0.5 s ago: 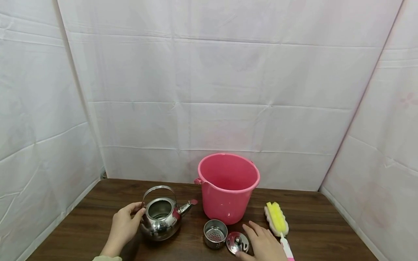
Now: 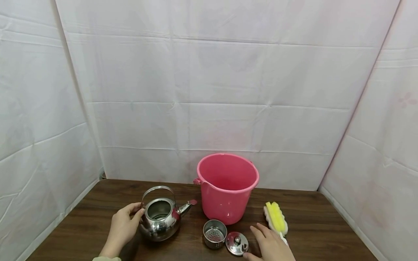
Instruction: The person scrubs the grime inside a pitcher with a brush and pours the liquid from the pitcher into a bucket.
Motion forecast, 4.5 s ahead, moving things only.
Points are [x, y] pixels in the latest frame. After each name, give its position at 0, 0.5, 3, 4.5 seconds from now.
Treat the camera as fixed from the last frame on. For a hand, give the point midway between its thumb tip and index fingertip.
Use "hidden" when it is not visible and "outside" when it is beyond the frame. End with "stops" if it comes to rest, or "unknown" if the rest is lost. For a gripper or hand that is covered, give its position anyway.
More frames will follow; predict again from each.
yellow sponge brush with pink and white handle: [281, 233] [281, 233] [284, 228] [286, 211]
right hand: [246, 237] [256, 240] [297, 244] [296, 229]

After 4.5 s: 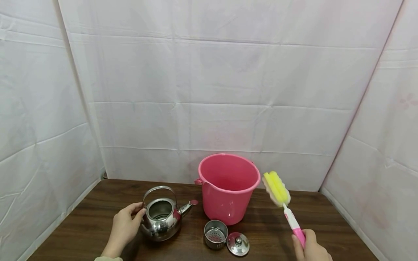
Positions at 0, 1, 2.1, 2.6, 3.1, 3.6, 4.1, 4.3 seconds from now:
yellow sponge brush with pink and white handle: [287, 212] [281, 206] [267, 205] [261, 204] [252, 204] [245, 205] [234, 208] hidden
right hand: [297, 230] [290, 223] [276, 222] [271, 222] [263, 222] [256, 224] [247, 227] unknown

